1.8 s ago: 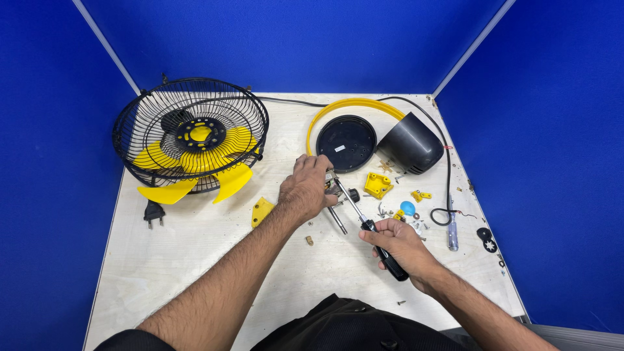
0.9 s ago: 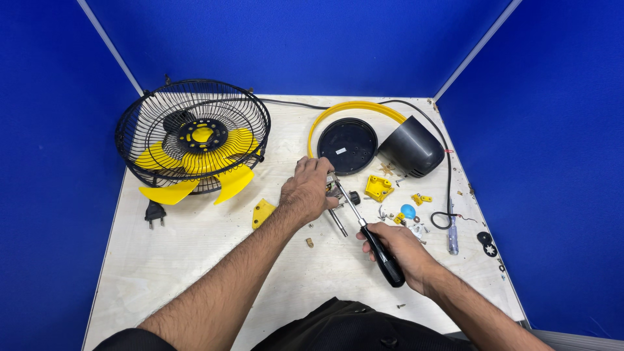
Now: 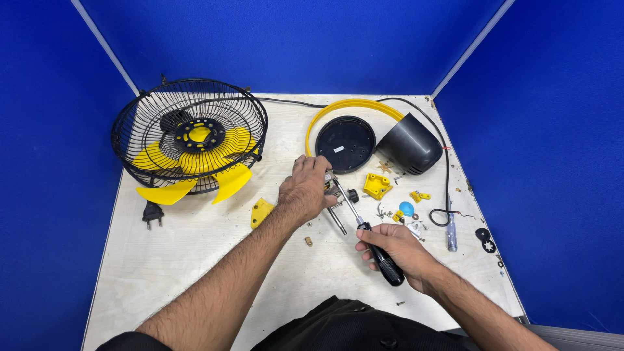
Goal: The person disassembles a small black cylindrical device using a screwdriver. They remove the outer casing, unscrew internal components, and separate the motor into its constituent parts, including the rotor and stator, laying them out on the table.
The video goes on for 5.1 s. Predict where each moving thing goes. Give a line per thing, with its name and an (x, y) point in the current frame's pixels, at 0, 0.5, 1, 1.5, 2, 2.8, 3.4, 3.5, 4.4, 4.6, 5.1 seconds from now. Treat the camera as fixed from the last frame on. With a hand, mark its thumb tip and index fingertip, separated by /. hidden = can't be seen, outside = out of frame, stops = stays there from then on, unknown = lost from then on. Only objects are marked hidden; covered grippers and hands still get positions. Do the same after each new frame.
right hand: (361, 234)/(363, 243) (361, 231)/(366, 243) (373, 222)/(364, 238) (372, 228)/(364, 244) (370, 228)/(357, 243) (366, 232)/(367, 247) (363, 239)/(368, 233) (362, 239)/(367, 234) (366, 232)/(362, 229) stops

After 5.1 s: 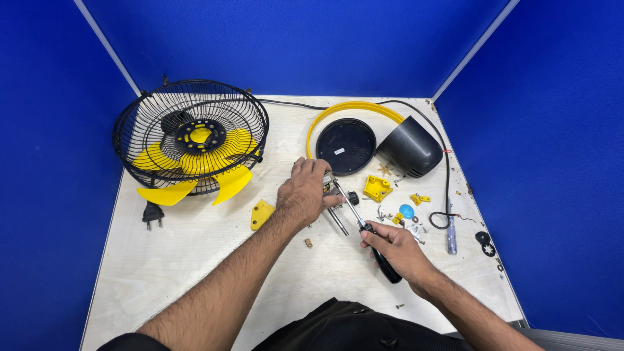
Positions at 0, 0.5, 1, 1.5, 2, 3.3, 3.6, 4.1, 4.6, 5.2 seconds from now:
right hand: (365, 235)/(361, 232) (366, 233)/(359, 233) (364, 235)/(358, 235) (370, 226)/(365, 230) (371, 226)/(364, 243) (373, 227)/(373, 237) (365, 233)/(375, 237) (367, 232)/(372, 238) stops

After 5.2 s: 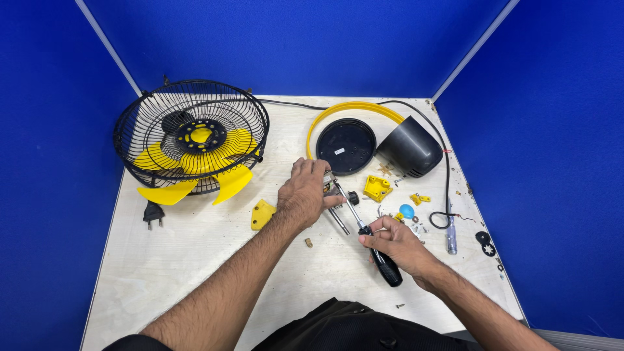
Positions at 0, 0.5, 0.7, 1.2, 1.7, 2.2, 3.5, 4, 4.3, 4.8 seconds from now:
black-handled screwdriver: (369, 236) (368, 233) (372, 231) (373, 233) (373, 232) (375, 231) (374, 232) (380, 242) stops
right hand: (361, 239)/(369, 238) (362, 237)/(369, 233) (364, 235)/(368, 233) (369, 228)/(367, 243) (370, 229)/(370, 241) (365, 234)/(375, 242) (365, 233)/(372, 241) (369, 242)/(378, 243) (373, 236)/(380, 241) (371, 237)/(378, 241)

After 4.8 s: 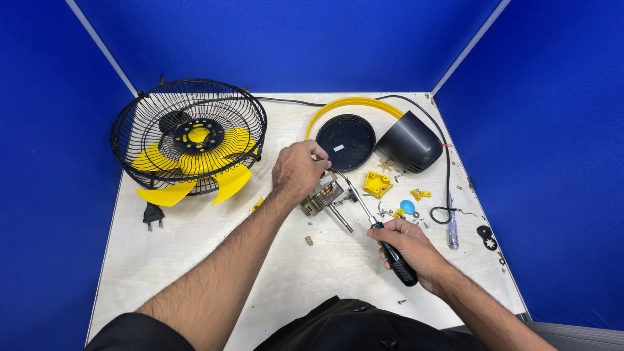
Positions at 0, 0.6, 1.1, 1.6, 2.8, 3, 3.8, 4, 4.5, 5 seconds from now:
black-handled screwdriver: (383, 235) (387, 235) (392, 234) (386, 223) (366, 212) (366, 214) (377, 227) (370, 230) (355, 236) (355, 236)
rotor with steel shaft: (334, 211) (334, 211) (334, 211) (336, 213) (337, 213) (337, 214) (347, 208) (347, 207) (343, 201) (342, 205)
motor housing screw: (316, 158) (345, 174) (353, 184) hidden hidden hidden hidden hidden hidden hidden
left hand: (329, 166)/(324, 164) (347, 178)/(343, 178) (345, 172)/(346, 166) (311, 191)/(299, 168) (323, 190)/(302, 171) (322, 192)/(312, 187) (326, 199)/(306, 201) (325, 199)/(304, 196) (319, 195)/(299, 188) (317, 200)/(294, 189)
right hand: (371, 232)/(378, 236) (378, 232)/(383, 239) (381, 235)/(386, 242) (366, 231)/(375, 240) (352, 222)/(352, 221) (351, 224)/(350, 224) (371, 238)/(378, 235) (367, 238)/(381, 228) (344, 220)/(365, 172) (320, 228)/(336, 180)

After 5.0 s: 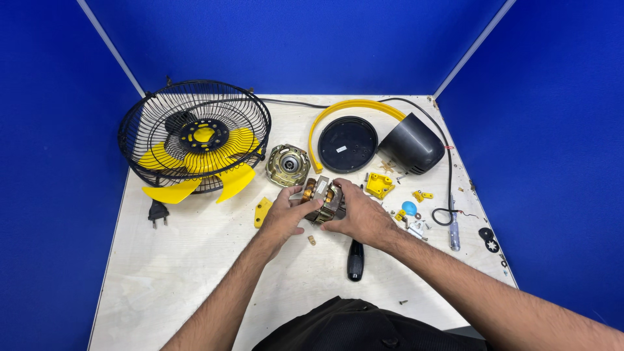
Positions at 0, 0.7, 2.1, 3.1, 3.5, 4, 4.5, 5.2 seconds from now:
metal front motor housing: (333, 204) (331, 210) (371, 210) (362, 227) (365, 233) (364, 233) (353, 207) (348, 206)
copper-wound stator: (317, 194) (315, 198) (318, 212) (320, 211) (314, 188) (313, 180) stops
rotor with steel shaft: (346, 207) (344, 212) (379, 226) (351, 224) (349, 227) (349, 227) (342, 205) (329, 208)
left hand: (321, 202)/(298, 191) (324, 195)/(328, 210) (320, 197)/(319, 218) (326, 201)/(322, 218) (334, 196)/(304, 189) (332, 200)/(296, 170) (335, 194)/(314, 193) (332, 198)/(330, 200)
right hand: (324, 230)/(340, 182) (328, 235)/(340, 191) (392, 200)/(357, 218) (349, 244)/(374, 213) (350, 253)/(374, 216) (349, 254)/(374, 216) (342, 233)/(362, 190) (341, 236)/(348, 182)

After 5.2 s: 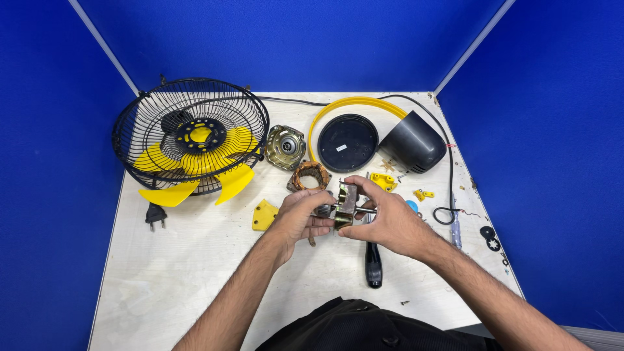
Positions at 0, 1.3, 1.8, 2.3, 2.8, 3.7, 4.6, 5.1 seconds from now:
metal front motor housing: (347, 206) (365, 182) (356, 180) stops
rotor with steel shaft: (329, 208) (303, 193) (332, 198) (340, 202) (341, 214) (342, 217) (340, 207) (340, 208)
left hand: (331, 197)/(329, 199) (317, 201)/(303, 182) (342, 215)/(334, 169) (332, 214)/(347, 174) (338, 227)/(346, 209) (341, 232)/(346, 219) (343, 227)/(341, 197) (347, 230)/(342, 199)
right hand: (340, 235)/(347, 181) (369, 196)/(379, 182) (357, 195)/(355, 189) (350, 204)/(348, 203) (351, 219)/(350, 212) (350, 218)/(350, 217) (353, 204)/(353, 210) (352, 214)/(349, 206)

